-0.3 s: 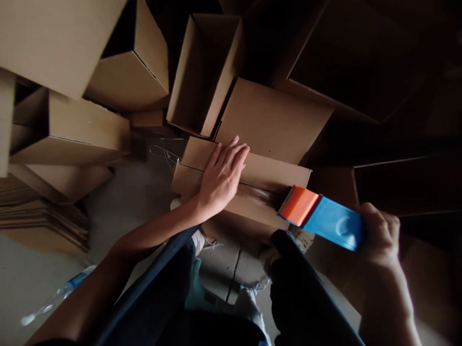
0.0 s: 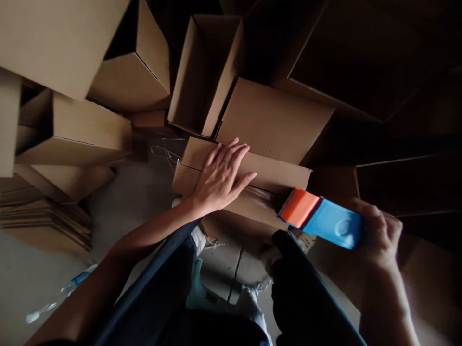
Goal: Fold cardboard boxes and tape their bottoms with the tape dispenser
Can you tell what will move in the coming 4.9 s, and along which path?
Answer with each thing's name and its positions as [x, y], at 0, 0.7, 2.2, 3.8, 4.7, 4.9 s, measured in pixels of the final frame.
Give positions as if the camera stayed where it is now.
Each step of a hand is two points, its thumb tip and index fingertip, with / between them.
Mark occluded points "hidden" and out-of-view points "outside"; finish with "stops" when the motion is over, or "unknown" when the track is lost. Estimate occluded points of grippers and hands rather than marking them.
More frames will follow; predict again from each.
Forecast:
orange and blue tape dispenser: [319, 216] [319, 217] [320, 217] hidden [294, 219] [296, 219]
narrow cardboard box with closed flaps: [242, 187] [242, 188] [242, 185] [225, 185] stops
left hand: [252, 171]/[252, 147] [265, 183]/[266, 149] [275, 198]/[291, 182] [272, 170]/[264, 166] [281, 167]/[265, 162] [283, 168]/[266, 163]
right hand: [363, 204]/[336, 215] [351, 195]/[338, 215] [353, 196]/[353, 225] unknown

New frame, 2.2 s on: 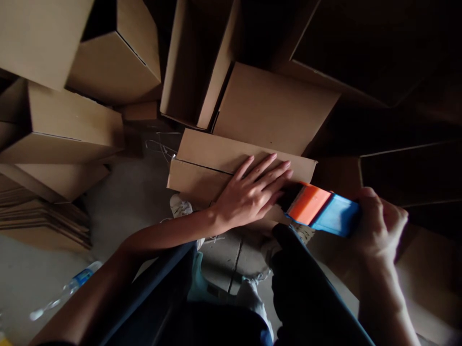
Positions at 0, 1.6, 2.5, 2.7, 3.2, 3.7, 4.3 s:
orange and blue tape dispenser: [323, 210] hidden [295, 213] [297, 213] [300, 215] [300, 217] [302, 208]
narrow cardboard box with closed flaps: [240, 180] [222, 180] stops
left hand: [275, 192]/[293, 174] [273, 163]/[264, 158] [282, 159]/[265, 155] [284, 161]/[266, 155] [281, 162]/[264, 157] [274, 163]/[267, 162] [291, 185]/[279, 160]

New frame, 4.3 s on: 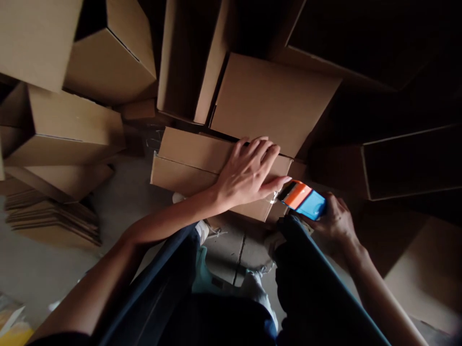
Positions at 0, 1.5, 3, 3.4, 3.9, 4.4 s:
orange and blue tape dispenser: [303, 200] [302, 202] [300, 200] [305, 207] [311, 217] [304, 213]
left hand: [289, 176]/[277, 152] [288, 186]/[310, 160] [280, 197]/[304, 171] [284, 193]/[301, 170] [286, 191]/[306, 165] [290, 190]/[306, 162]
right hand: [301, 210]/[314, 200] [291, 208]/[307, 197] [289, 209]/[305, 180] [291, 215]/[307, 186] [296, 219]/[315, 193] [292, 218]/[311, 192]

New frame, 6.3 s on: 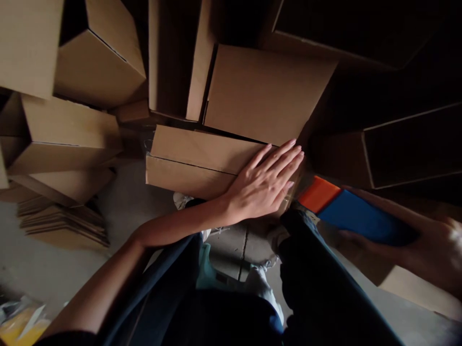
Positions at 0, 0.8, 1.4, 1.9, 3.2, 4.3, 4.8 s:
orange and blue tape dispenser: [350, 211] [306, 207] [317, 208] [332, 215] [310, 204] [302, 206] [321, 209]
left hand: [289, 185]/[303, 154] [291, 180]/[306, 146] [296, 176]/[311, 139] [295, 194]/[348, 197] [273, 174]/[309, 153] [280, 175]/[307, 158] [287, 171]/[315, 146]
right hand: [349, 214]/[357, 187] [286, 211]/[305, 179] [286, 209]/[303, 176] [291, 209]/[313, 209] [303, 210]/[315, 189] [283, 211]/[302, 186] [279, 201]/[298, 177]

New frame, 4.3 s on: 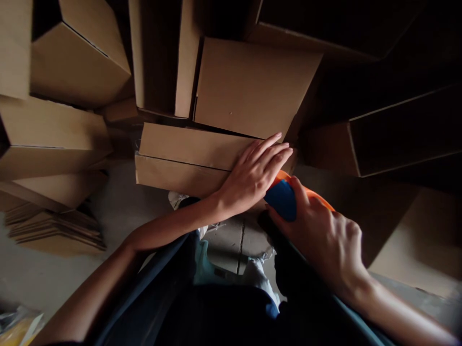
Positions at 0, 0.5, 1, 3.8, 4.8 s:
orange and blue tape dispenser: [292, 197] [310, 196] [302, 200] [280, 185] [280, 185]
narrow cardboard box with closed flaps: [209, 165] [210, 161] [211, 172] [209, 176] [221, 185]
left hand: [269, 168]/[295, 149] [276, 163]/[302, 137] [273, 177]/[303, 151] unknown
right hand: [275, 204]/[292, 178] [270, 194]/[288, 169] [270, 179]/[268, 172] [259, 178]/[254, 148] [238, 159]/[236, 147]

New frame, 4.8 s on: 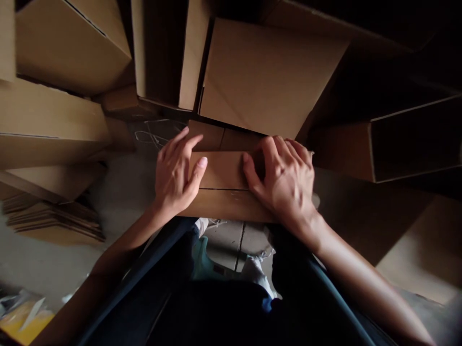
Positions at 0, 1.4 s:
left hand: [206, 157]/[206, 138] [204, 157]/[201, 147]
right hand: [248, 159]/[245, 145] [242, 154]/[252, 136]

